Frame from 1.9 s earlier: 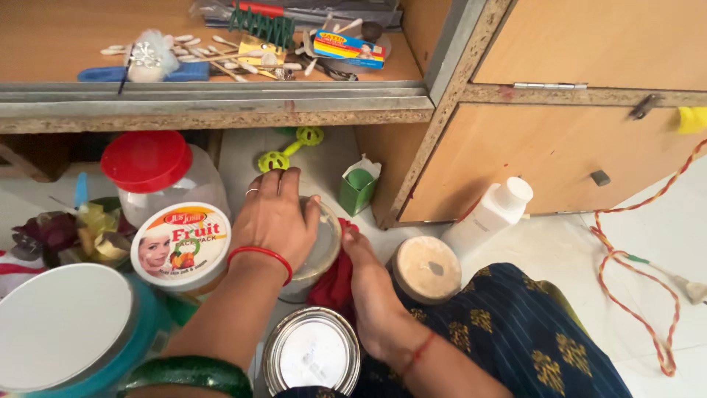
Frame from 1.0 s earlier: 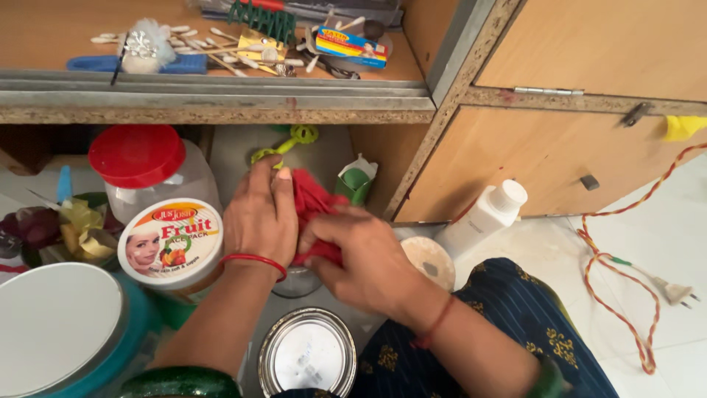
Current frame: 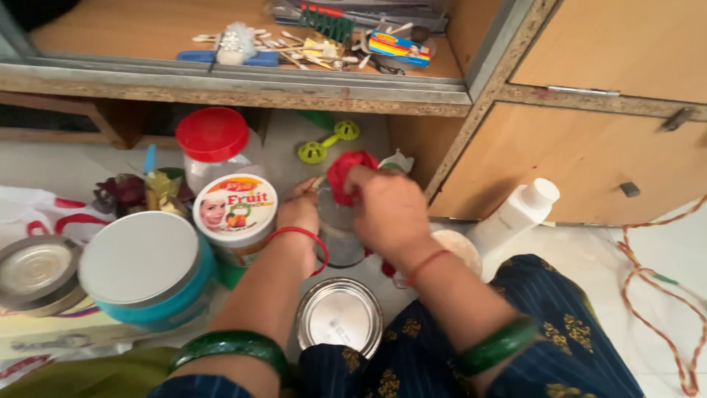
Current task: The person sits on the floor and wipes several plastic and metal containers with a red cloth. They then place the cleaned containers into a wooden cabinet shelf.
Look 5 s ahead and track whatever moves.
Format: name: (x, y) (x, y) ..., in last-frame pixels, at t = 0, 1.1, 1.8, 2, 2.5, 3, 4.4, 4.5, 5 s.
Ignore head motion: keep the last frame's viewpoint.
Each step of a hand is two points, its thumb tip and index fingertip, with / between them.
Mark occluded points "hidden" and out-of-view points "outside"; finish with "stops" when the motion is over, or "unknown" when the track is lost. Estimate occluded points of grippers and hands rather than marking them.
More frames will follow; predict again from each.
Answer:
red cloth: (350, 177) (391, 194) (320, 206) (333, 192) (364, 176) (337, 232) (351, 253) (348, 253) (346, 258)
white tin with translucent lid: (337, 227) (337, 214) (347, 218) (362, 196) (359, 195) (356, 195) (359, 203) stops
left hand: (315, 188)/(318, 178) (392, 153)/(379, 129) (312, 183)/(302, 151) (337, 182)/(306, 150) (386, 146)/(372, 137) (323, 154)/(325, 167) (349, 185)/(351, 190) (352, 178)/(360, 184) (349, 178)/(350, 182)
right hand: (362, 203)/(350, 190) (406, 165)/(399, 160) (332, 236)/(335, 155) (342, 214)/(356, 147) (365, 204)/(376, 146) (353, 228)/(357, 157) (366, 234)/(349, 164) (369, 235)/(345, 162) (366, 243)/(353, 162)

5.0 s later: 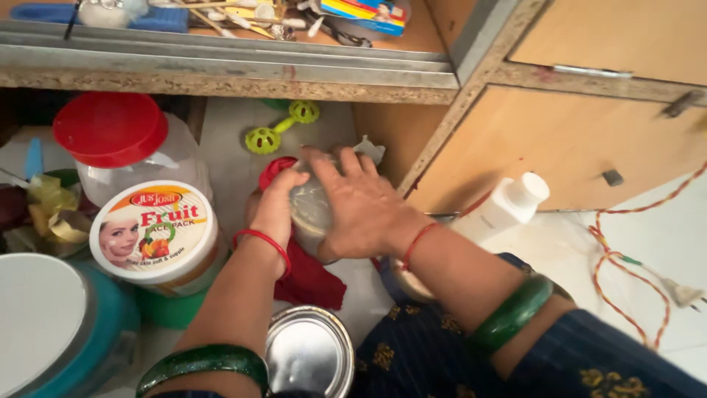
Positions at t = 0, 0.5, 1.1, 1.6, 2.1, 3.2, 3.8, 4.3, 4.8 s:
red cloth: (300, 271) (309, 266) (317, 273) (283, 246) (345, 357) hidden hidden hidden hidden
white tin with translucent lid: (315, 210) (314, 209) (314, 207) (300, 199) hidden hidden hidden hidden hidden
left hand: (299, 170)/(302, 173) (292, 177)/(302, 181) (294, 170)/(302, 179) (221, 169)/(265, 190) (138, 107)/(324, 133) unknown
right hand: (325, 259)/(304, 150) (324, 249)/(290, 158) (323, 249)/(290, 155) (297, 240)/(296, 123) unknown

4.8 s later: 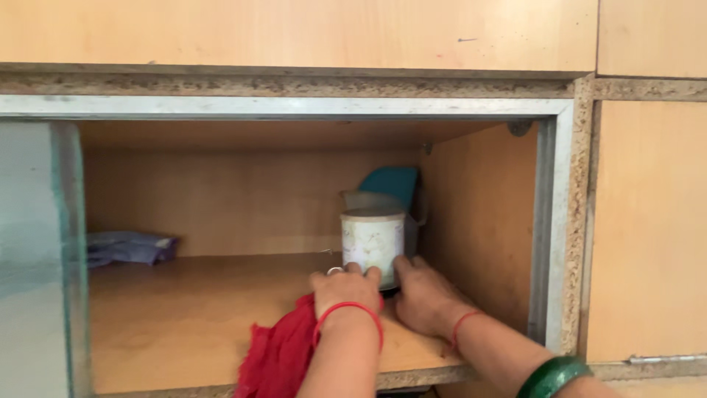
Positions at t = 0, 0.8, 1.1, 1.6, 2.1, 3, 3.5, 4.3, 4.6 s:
red cloth: (282, 352) (278, 333) (299, 318) (284, 325) (270, 315) (256, 334) (240, 362) outside outside
white tin with translucent lid: (372, 249) (345, 240) (344, 240) (329, 237) stops
left hand: (365, 289)/(368, 275) (348, 294)/(353, 260) (350, 278)/(371, 245) (347, 274)/(343, 250) (334, 272)/(325, 256) (325, 266)/(320, 259) (344, 306)/(344, 291) outside outside
right hand: (399, 298)/(397, 272) (368, 281)/(354, 272) (385, 265)/(379, 227) (386, 268)/(379, 245) (366, 280)/(344, 254) (379, 292)/(354, 289) (413, 320)/(385, 316) outside outside

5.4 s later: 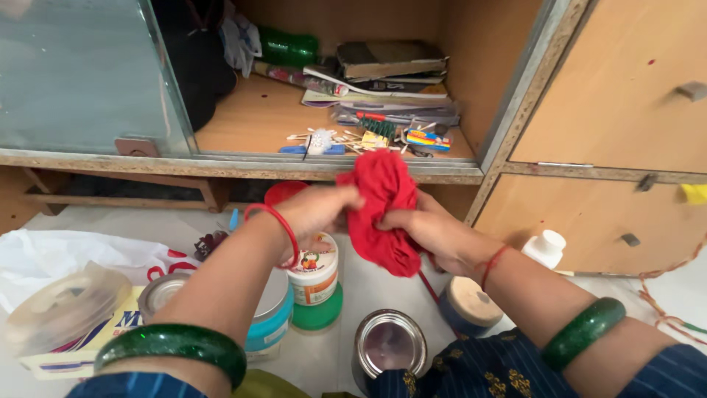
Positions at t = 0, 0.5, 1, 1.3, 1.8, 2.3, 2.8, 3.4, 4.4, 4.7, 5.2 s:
red cloth: (381, 210) (379, 235) (401, 232) (393, 229) (362, 248) (368, 258) (361, 263) (359, 273) (365, 277) (361, 273) (388, 281)
Fruit face pack jar: (313, 269) (324, 257) (366, 245) (375, 218) stops
cream jar with green lid: (317, 311) (317, 311) (317, 311) (317, 311) (335, 292) (375, 290) (370, 276) (364, 260) (369, 262) (369, 285) (375, 263)
left hand: (363, 201)/(366, 210) (329, 286)/(312, 231) (372, 267)/(369, 211) (362, 273)/(336, 234) (323, 327)/(323, 271) (381, 306)/(354, 265) (380, 297)/(351, 256) (380, 292)/(357, 257) (389, 299)/(360, 259) (388, 302)/(361, 259) (391, 295)/(361, 250)
right hand: (376, 221)/(368, 192) (388, 246)/(380, 227) (403, 240)/(404, 214) (397, 253)/(405, 213) (384, 266)/(364, 233) (388, 275)/(373, 242) (371, 278)/(360, 256) (372, 282)/(361, 277) (376, 277)/(365, 271) (371, 270)/(360, 264) (400, 282)/(387, 275)

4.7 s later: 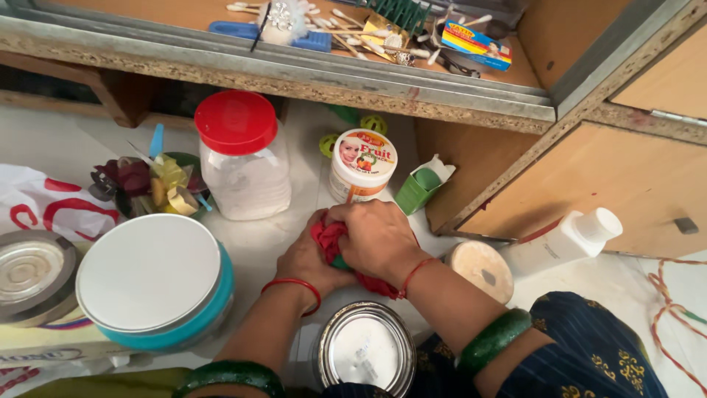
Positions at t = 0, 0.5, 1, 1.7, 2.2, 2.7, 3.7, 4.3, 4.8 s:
red cloth: (331, 241) (368, 259) (357, 235) (370, 234) (335, 252) (367, 258) (436, 175) (402, 152) (463, 206)
cream jar with green lid: (339, 254) (351, 227) (345, 245) (348, 237) (369, 225) (383, 226) (445, 246) (436, 306) (562, 303)
left hand: (362, 283)/(333, 216) (367, 274)/(335, 205) (365, 279)/(329, 210) (364, 270)/(332, 214) (358, 268)/(331, 220) (362, 271)/(332, 212) (383, 146)/(413, 172) (347, 125)/(403, 156) (438, 166)/(455, 171)
right hand: (346, 239)/(331, 228) (385, 265)/(368, 250) (364, 226)/(356, 207) (376, 220)/(366, 207) (349, 244)/(333, 233) (383, 263)/(372, 243) (443, 206)/(460, 164) (396, 193)/(411, 140) (470, 107)/(483, 62)

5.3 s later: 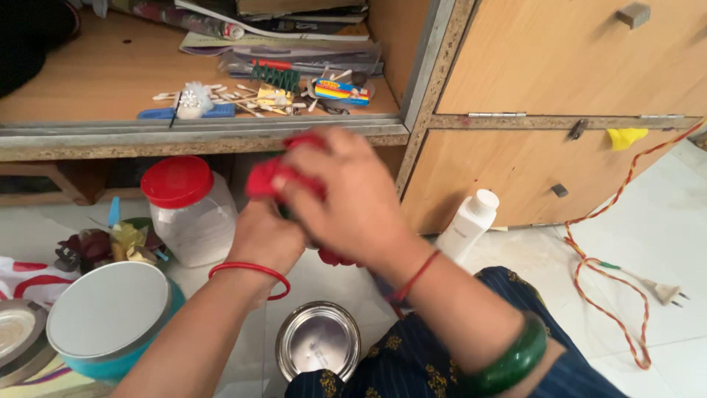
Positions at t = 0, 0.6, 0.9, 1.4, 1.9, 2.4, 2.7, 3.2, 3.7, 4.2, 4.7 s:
red cloth: (287, 179) (360, 237) (351, 224) (365, 230) (322, 227) (339, 250) (363, 245) (286, 185) (353, 187) outside hidden
cream jar with green lid: (289, 210) (320, 194) (317, 224) (325, 201) (296, 240) (307, 240) (316, 236) (300, 197) (282, 154) outside hidden
left hand: (318, 211)/(307, 176) (330, 192)/(322, 176) (333, 236)/(337, 208) (336, 215)/(328, 176) (315, 244)/(305, 219) (324, 243)/(311, 209) (329, 228)/(321, 198) (249, 159)/(277, 174) (284, 121)/(267, 108) outside unknown
right hand: (284, 185)/(291, 166) (366, 162)/(328, 165) (329, 161)/(334, 159) (370, 161)/(330, 168) (309, 186)/(309, 172) (320, 185)/(317, 181) (348, 174)/(322, 183) (280, 225)/(280, 191) (370, 197)/(354, 166) outside unknown

